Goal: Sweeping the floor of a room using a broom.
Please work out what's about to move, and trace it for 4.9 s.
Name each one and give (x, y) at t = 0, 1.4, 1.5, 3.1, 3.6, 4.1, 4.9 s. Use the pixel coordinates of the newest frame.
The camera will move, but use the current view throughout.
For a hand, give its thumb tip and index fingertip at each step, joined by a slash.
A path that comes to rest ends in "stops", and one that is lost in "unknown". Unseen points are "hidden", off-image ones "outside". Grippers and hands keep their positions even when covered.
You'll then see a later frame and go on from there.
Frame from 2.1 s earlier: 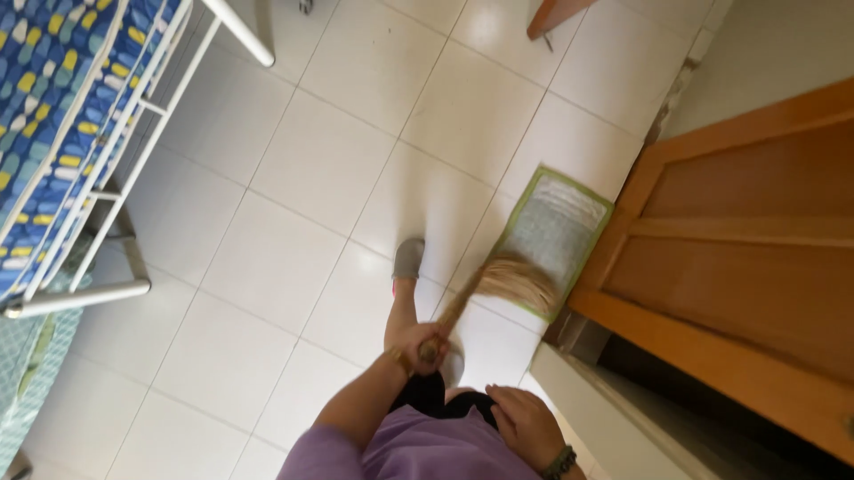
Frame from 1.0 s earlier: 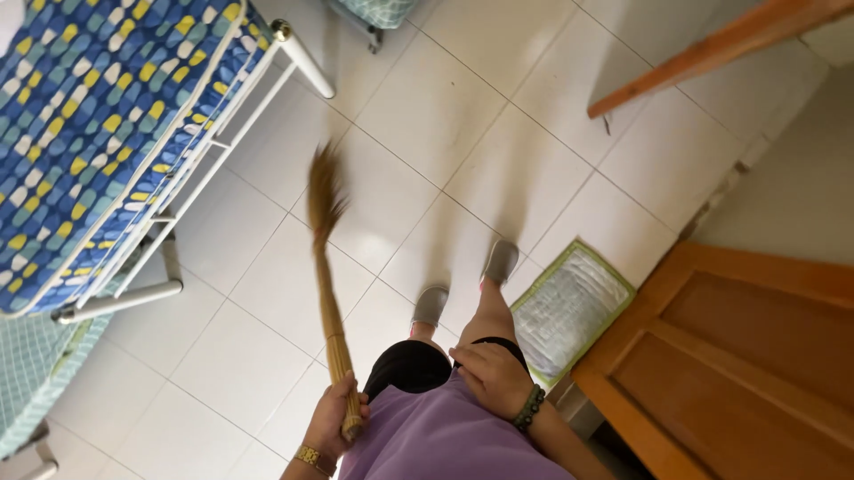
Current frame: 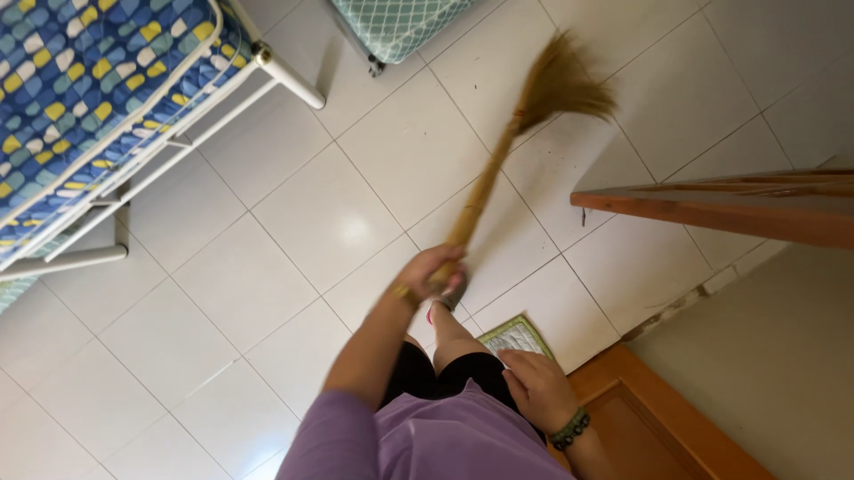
straw broom: (507, 140) (523, 256) (523, 292) (502, 304) (558, 335) (541, 404) outside
green-edged floor mat: (514, 340) (514, 340) (514, 340) (504, 374) (467, 450) outside outside
left hand: (460, 252)/(461, 253) (421, 274)/(420, 283) (423, 301)/(422, 311) (396, 381)/(397, 373) (458, 358)/(452, 349) (417, 410)/(416, 401) (340, 468)/(343, 464)
right hand: (505, 373)/(498, 352) (425, 396)/(436, 381) (418, 405)/(428, 391) (460, 398)/(460, 397) (473, 468)/(466, 466) outside outside

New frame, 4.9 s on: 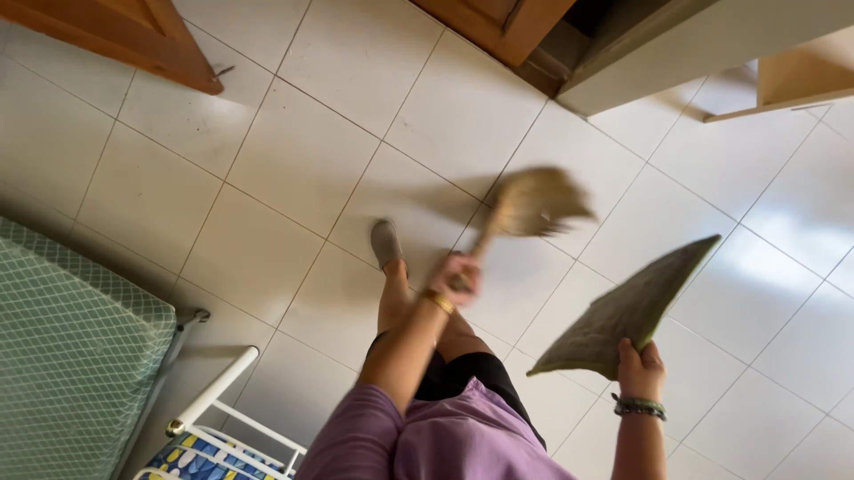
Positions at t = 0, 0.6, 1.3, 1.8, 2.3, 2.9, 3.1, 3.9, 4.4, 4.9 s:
straw broom: (500, 220) (294, 130) (327, 150) (324, 142) (463, 211) outside outside outside outside outside
green-edged floor mat: (624, 313) (571, 280) (529, 190) (509, 184) stops
wooden door with round silver knob: (120, 29) (120, 29) (120, 29) (120, 29) (120, 29) (120, 29) (120, 29) (120, 29) (120, 29) outside
left hand: (471, 263)/(469, 261) (358, 253)/(347, 256) (344, 285)/(336, 285) (335, 285)/(345, 278) (427, 328)/(438, 327) (275, 46)/(271, 48) (246, 24)/(246, 28) outside outside outside
right hand: (628, 345)/(627, 341) (624, 329)/(624, 326) (466, 305)/(459, 278) (527, 350)/(528, 325) (528, 321)/(525, 299) (475, 192)/(476, 176) (459, 166)/(458, 151) outside outside outside

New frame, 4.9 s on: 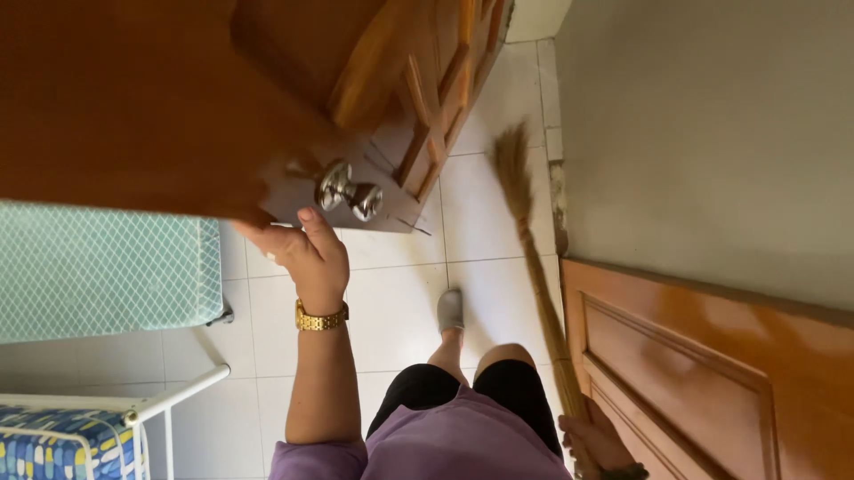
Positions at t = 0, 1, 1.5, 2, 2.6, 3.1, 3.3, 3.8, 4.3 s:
straw broom: (530, 251) (591, 48) (505, 136) (589, 36) (513, 118) (488, 162) (441, 218) (481, 301) (541, 365)
wooden door with round silver knob: (280, 100) (264, 21) outside (239, 17) (238, 32) (231, 55) (248, 64) (297, 76) (413, 120)
left hand: (311, 207)/(233, 206) (286, 135)/(241, 119) (282, 109)/(247, 95) (284, 125)/(243, 115) (290, 115)/(242, 115) (291, 143)/(252, 120) (302, 143)/(270, 119) (366, 195)/(334, 171) (484, 255)/(442, 211)
right hand: (560, 416)/(576, 398) (616, 158)/(615, 145) (554, 203)/(546, 188) (640, 184)/(650, 158) (583, 229)/(595, 205) (498, 237)/(506, 240) (463, 298)/(479, 279) (536, 417)/(527, 409) (603, 466)/(578, 463)

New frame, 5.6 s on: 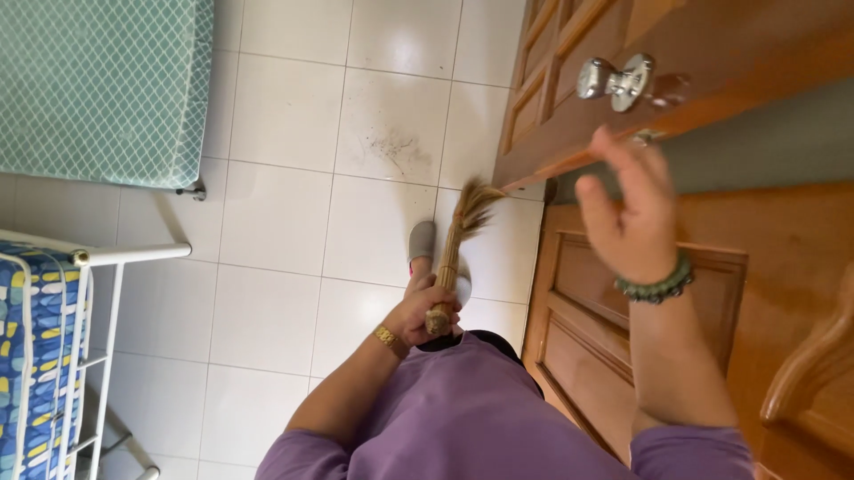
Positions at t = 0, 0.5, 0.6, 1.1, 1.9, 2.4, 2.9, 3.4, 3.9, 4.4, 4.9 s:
straw broom: (455, 237) (421, 167) (419, 149) (366, 133) (442, 169) (388, 19) (273, 212) (326, 141) (206, 5) (179, 176) outside
wooden door with round silver knob: (654, 73) outside outside (670, 21) stops
left hand: (454, 293)/(439, 275) (429, 251)/(418, 222) (427, 236)/(413, 210) (394, 250)/(373, 246) (510, 160)/(512, 175) (441, 87)/(449, 93) (354, 279)/(358, 283) (400, 121)/(405, 137) (265, 111)/(278, 116) (245, 171)/(253, 180) (240, 5)/(253, 14)
right hand: (577, 176)/(588, 132) (580, 71)/(613, 35) (581, 69)/(618, 36) (492, 96)/(491, 80) (515, 69)/(504, 60) (514, 70)/(502, 61) (419, 99)/(402, 93) (373, 71)/(362, 68) (306, 34)/(298, 34) outside outside

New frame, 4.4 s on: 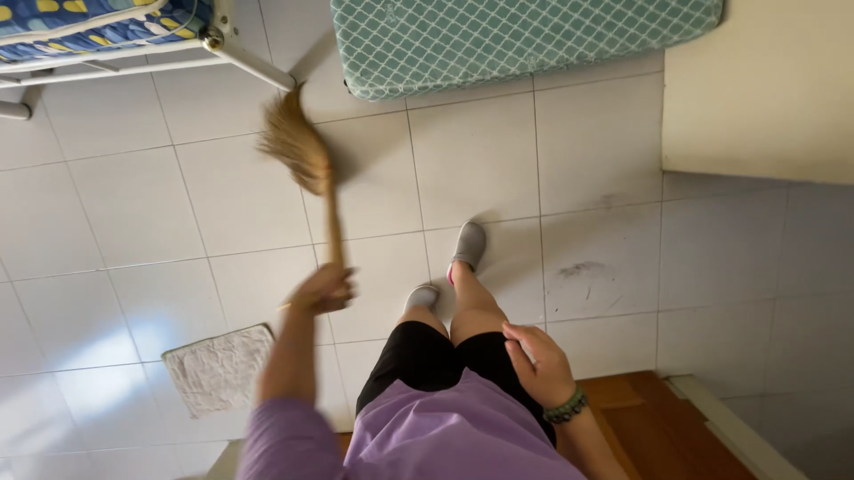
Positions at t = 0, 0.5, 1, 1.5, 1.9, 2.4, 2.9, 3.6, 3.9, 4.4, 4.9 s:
straw broom: (328, 189) (567, 174) (313, 272) (63, 401) (102, 362) (86, 119) (193, 179) (144, 158) (362, 224) (300, 220) outside
left hand: (354, 273)/(348, 279) (522, 265)/(519, 271) (294, 402)/(305, 385) outside (142, 365)/(147, 367) (156, 193)/(160, 190) (209, 286)/(210, 275) (154, 268)/(155, 258) (357, 305)/(359, 313) (223, 297)/(239, 311) (60, 111)/(92, 131)
right hand: (508, 346)/(504, 326) (534, 311)/(529, 293) (370, 342)/(363, 324) (181, 400)/(171, 389) (139, 329)/(129, 319) (198, 268)/(190, 252) (165, 302)/(167, 283) (198, 374)/(195, 351) (316, 385)/(317, 362) (323, 340)/(322, 318) (217, 141)/(215, 117)

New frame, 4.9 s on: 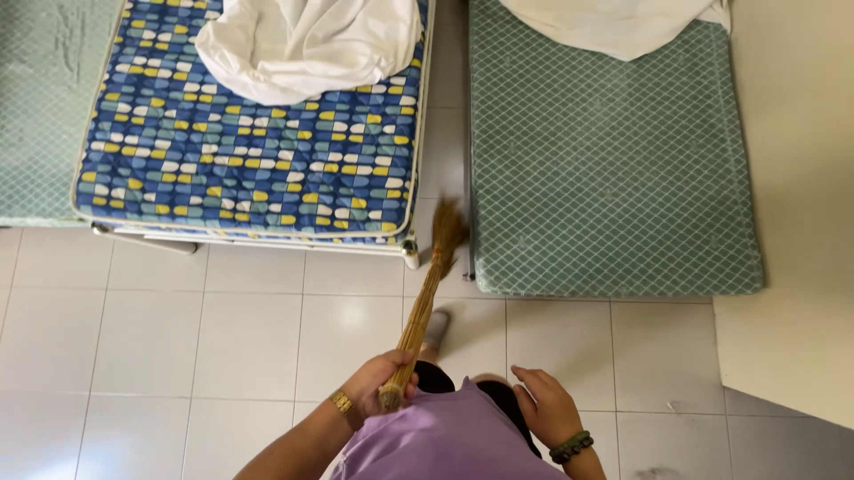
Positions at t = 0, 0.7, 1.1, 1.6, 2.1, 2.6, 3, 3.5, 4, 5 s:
straw broom: (434, 273) (475, 187) (478, 181) (480, 127) (442, 133) (454, 6) outside (460, 53) (467, 147) (446, 237)
left hand: (408, 353)/(416, 364) (478, 244)/(484, 255) (480, 230)/(486, 242) (479, 199)/(486, 211) (464, 129)/(468, 133) (472, 9)/(474, 16) (461, 48)/(454, 45) (448, 119)/(433, 101) (445, 180)/(463, 154) (380, 274)/(377, 269)
right hand: (518, 392)/(513, 372) (597, 267)/(590, 250) (592, 269)/(586, 254) (592, 267)/(588, 253) (537, 157)/(529, 147) (523, 89)/(517, 80) (522, 73)/(519, 66) (519, 120)/(517, 109) (519, 254)/(516, 240) (411, 365)/(420, 352)

